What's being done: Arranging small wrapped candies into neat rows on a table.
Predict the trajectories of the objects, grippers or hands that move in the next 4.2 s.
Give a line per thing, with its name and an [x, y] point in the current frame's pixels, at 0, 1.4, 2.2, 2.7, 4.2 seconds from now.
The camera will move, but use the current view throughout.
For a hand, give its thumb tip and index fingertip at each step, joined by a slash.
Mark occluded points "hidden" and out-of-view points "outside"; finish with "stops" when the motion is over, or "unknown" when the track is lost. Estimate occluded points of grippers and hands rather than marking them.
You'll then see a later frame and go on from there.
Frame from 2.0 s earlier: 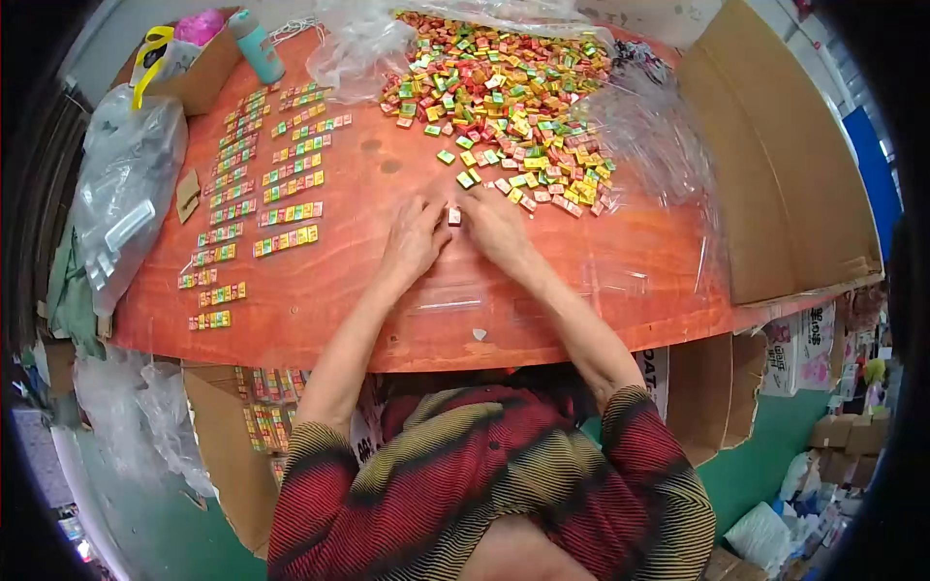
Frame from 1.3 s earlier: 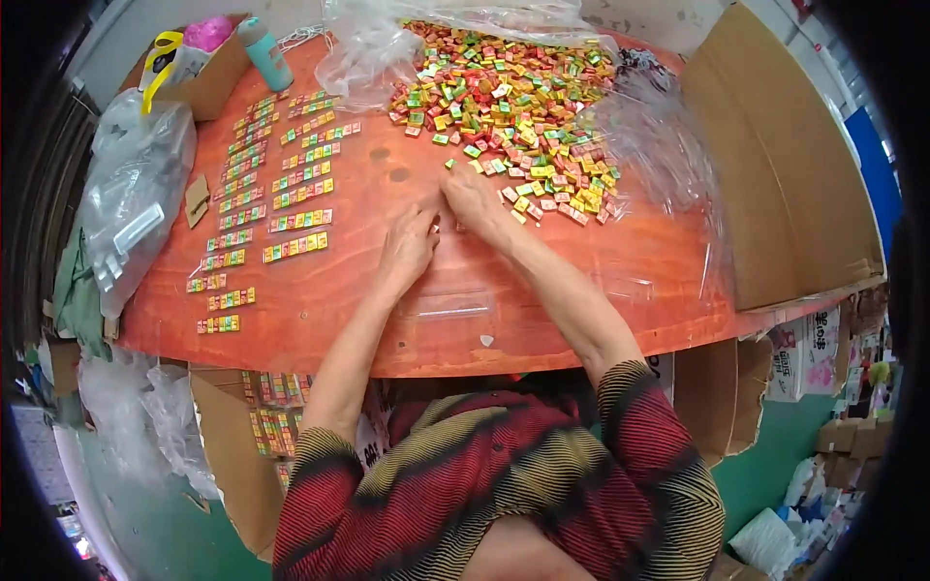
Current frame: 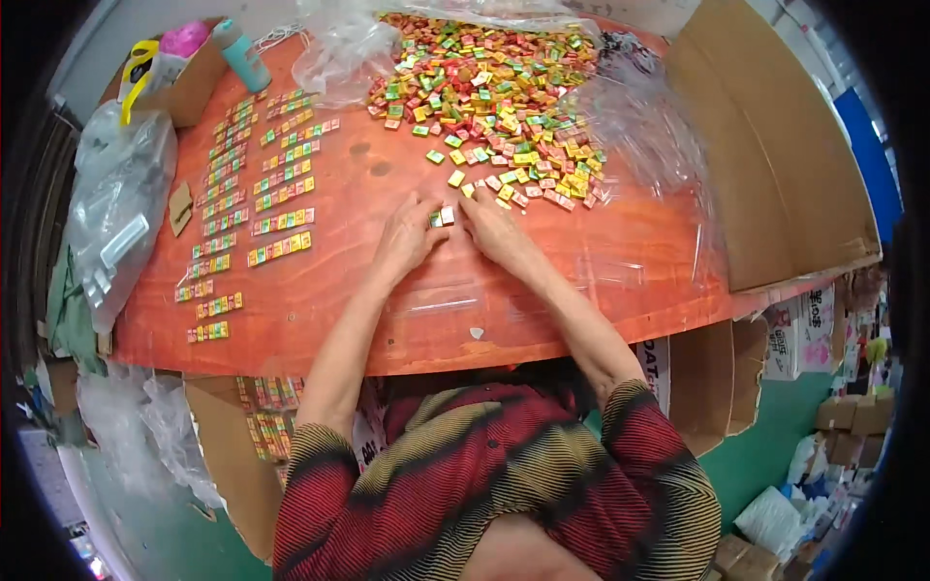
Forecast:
row of wrapped candies: [442, 218] [485, 219] stops
left hand: [444, 232]/[445, 205] [480, 236]/[492, 205] [477, 230]/[481, 208] [477, 230]/[483, 209] [474, 243]/[474, 208]
right hand: [470, 222]/[468, 209] [511, 220]/[509, 204] [512, 220]/[516, 212] [538, 218]/[544, 199] [520, 237]/[527, 208]

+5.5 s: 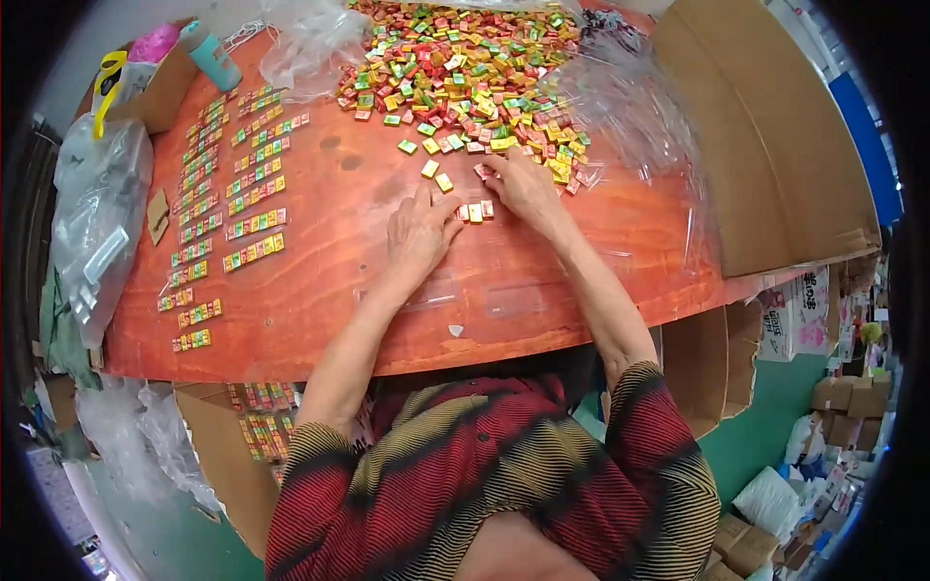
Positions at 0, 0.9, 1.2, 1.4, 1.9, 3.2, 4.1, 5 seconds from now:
clear plastic tray: [417, 295] [417, 295] [417, 295] [417, 295] [417, 295] [417, 295] [383, 301] [332, 300]
row of wrapped candies: [472, 212] [472, 212] [471, 213] [470, 212] [468, 215] [424, 281] [398, 304] [331, 302]
left hand: [461, 227]/[460, 206] [460, 226]/[459, 206] [454, 229]/[452, 205] [453, 229]/[452, 206] [453, 229]/[452, 206] [419, 292]/[413, 264] [403, 319]/[398, 285] [393, 332]/[364, 288]
right hand: [491, 182]/[491, 165] [493, 227]/[492, 199] [492, 226]/[488, 199] [493, 222]/[488, 194] [514, 220]/[497, 180] [446, 286]/[438, 263] [441, 309]/[433, 296] [507, 308]/[504, 285]

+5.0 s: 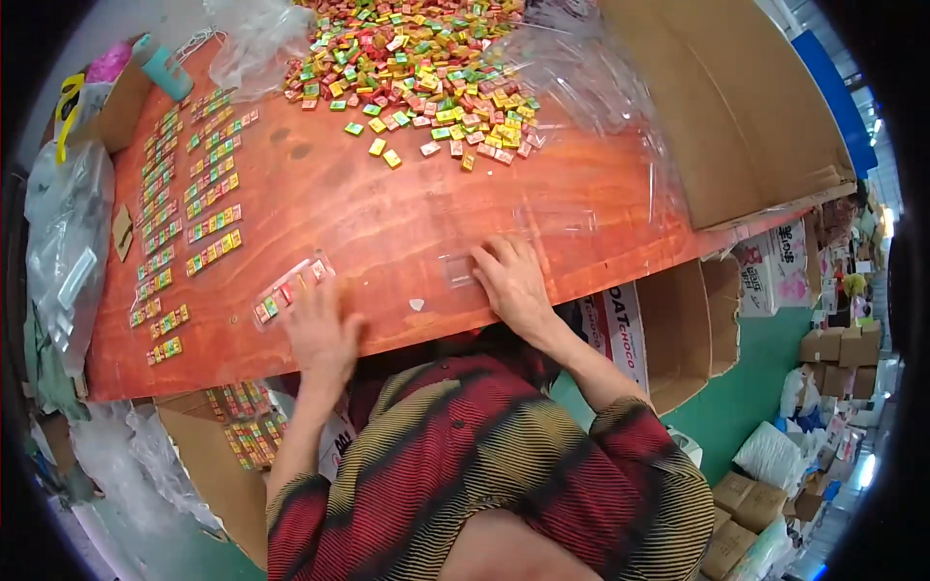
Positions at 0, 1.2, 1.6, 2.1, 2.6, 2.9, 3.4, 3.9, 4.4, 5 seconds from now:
clear plastic tray: [295, 290] [252, 285] stops
clear plastic tray: [480, 266] [416, 279] stops
row of wrapped candies: [294, 292] [252, 286] stops
left hand: [361, 318]/[326, 275] [403, 203]/[397, 178] [407, 205]/[400, 190] [402, 213]/[402, 199] [433, 233]/[422, 195] [444, 220]/[442, 193] [435, 221]/[430, 202] [435, 223]/[426, 205] [421, 228]/[415, 203] [419, 224]/[411, 198]
right hand: [472, 281]/[466, 257] [459, 180]/[444, 166] [430, 204]/[431, 194] [441, 187]/[431, 178] [462, 198]/[467, 177] [457, 191]/[465, 176] [385, 107]/[381, 68] [391, 148]/[382, 138] [469, 186]/[467, 180] [439, 192]/[437, 180]

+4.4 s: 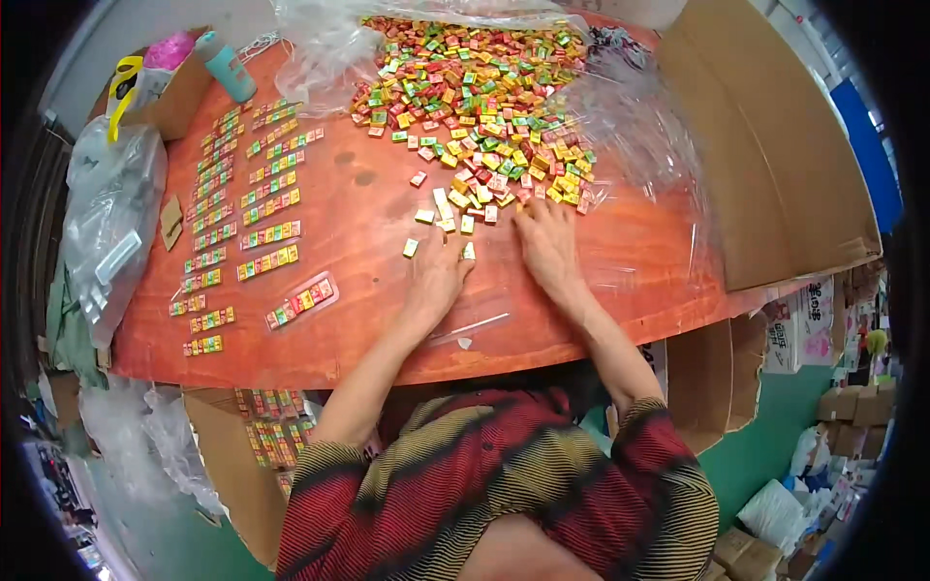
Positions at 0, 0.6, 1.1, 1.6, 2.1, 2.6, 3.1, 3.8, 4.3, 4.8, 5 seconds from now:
row of wrapped candies: [468, 251] [468, 247] [477, 252] [482, 252] stops
right hand: [521, 231]/[520, 225] [492, 234]/[491, 221] [492, 261]/[492, 242] [502, 247]/[505, 233] [525, 256]/[527, 242] [532, 232]/[539, 216] [517, 250]/[520, 225] [509, 253]/[510, 243] [512, 256]/[515, 246] [511, 274]/[508, 235] [508, 277]/[496, 241]

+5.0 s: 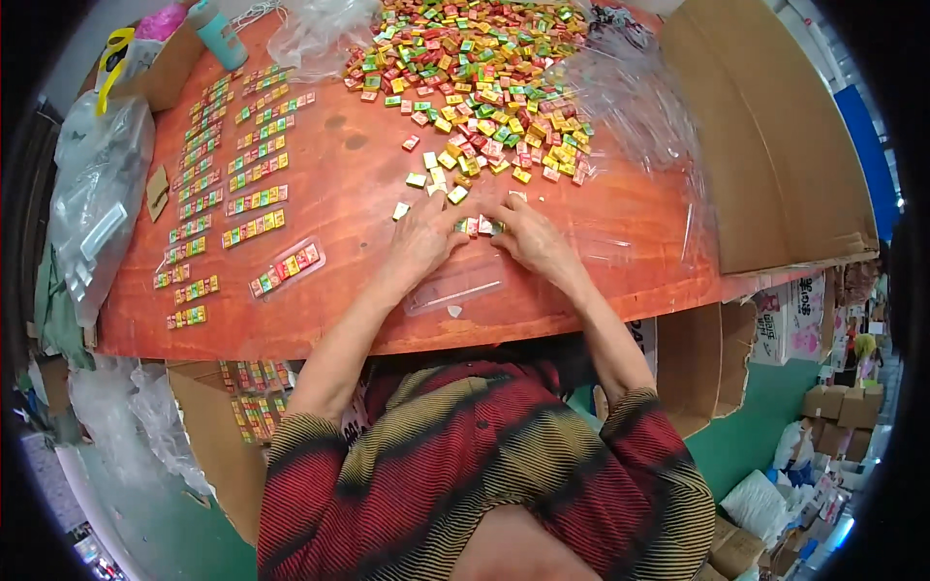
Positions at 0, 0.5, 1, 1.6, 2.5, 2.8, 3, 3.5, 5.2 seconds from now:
clear plastic tray: [286, 269] [286, 269] [286, 269] [286, 269] [286, 269] [286, 269] [286, 269] [286, 269] [241, 243]
clear plastic tray: [453, 288] [453, 288] [453, 288] [453, 288] [453, 288] [453, 288] [453, 288] [438, 288] [251, 266]
row of wrapped candies: [286, 269] [286, 269] [286, 269] [286, 269] [286, 269] [286, 269] [286, 269] [286, 269] [241, 243]
row of wrapped candies: [475, 225] [474, 229] [474, 228] [473, 227] [476, 225] [473, 229] [471, 234] [444, 287] [256, 263]
left hand: [468, 242]/[477, 209] [461, 242]/[472, 214] [448, 250]/[449, 206] [450, 248]/[451, 206] [452, 246]/[459, 208] [457, 241]/[473, 209] [458, 252]/[466, 223] [442, 318]/[426, 282] [270, 261]/[253, 229]

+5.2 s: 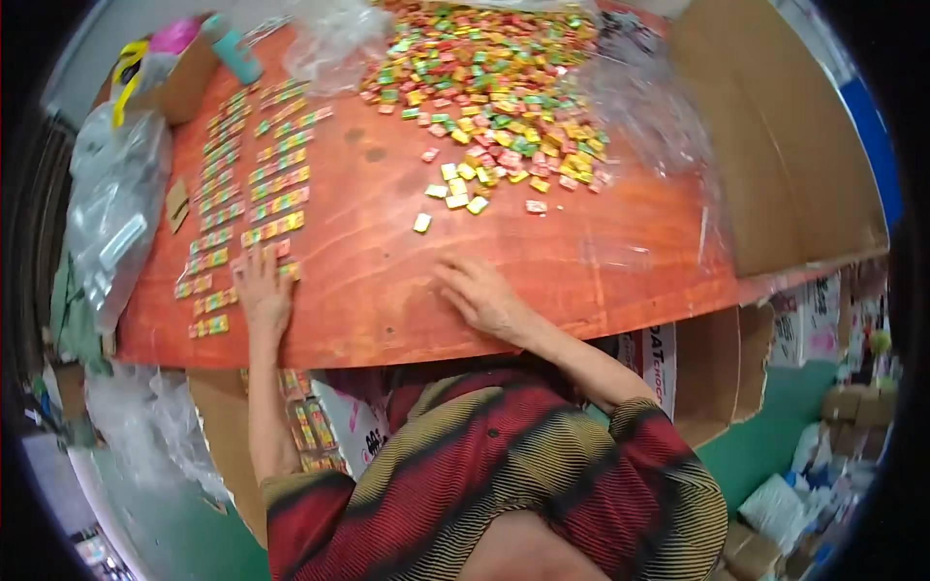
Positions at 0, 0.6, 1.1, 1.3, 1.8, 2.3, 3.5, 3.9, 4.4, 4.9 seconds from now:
clear plastic tray: [616, 254] [550, 262] [520, 271] [529, 274] [503, 278] [492, 281] [464, 279] [465, 281] [471, 280] [472, 277]
clear plastic tray: hidden [709, 233] [691, 230] [682, 233] [651, 285] stops
clear plastic tray: hidden hidden hidden hidden hidden hidden hidden [711, 244] [663, 234] [663, 228]
left hand: [292, 273]/[275, 241] [529, 319]/[534, 273] [494, 291]/[496, 270] [503, 291]/[502, 279] [473, 297]/[469, 288] [460, 304]/[458, 294] [433, 297]/[428, 286] stops
right hand: [444, 309]/[431, 278] [581, 267]/[597, 240] [678, 258]/[696, 251] [672, 258]/[685, 245] [654, 238]/[659, 226] [676, 238]/[684, 228] [678, 257]/[692, 245] [702, 272]/[711, 266] [671, 259]/[674, 253] [665, 252]/[665, 245]

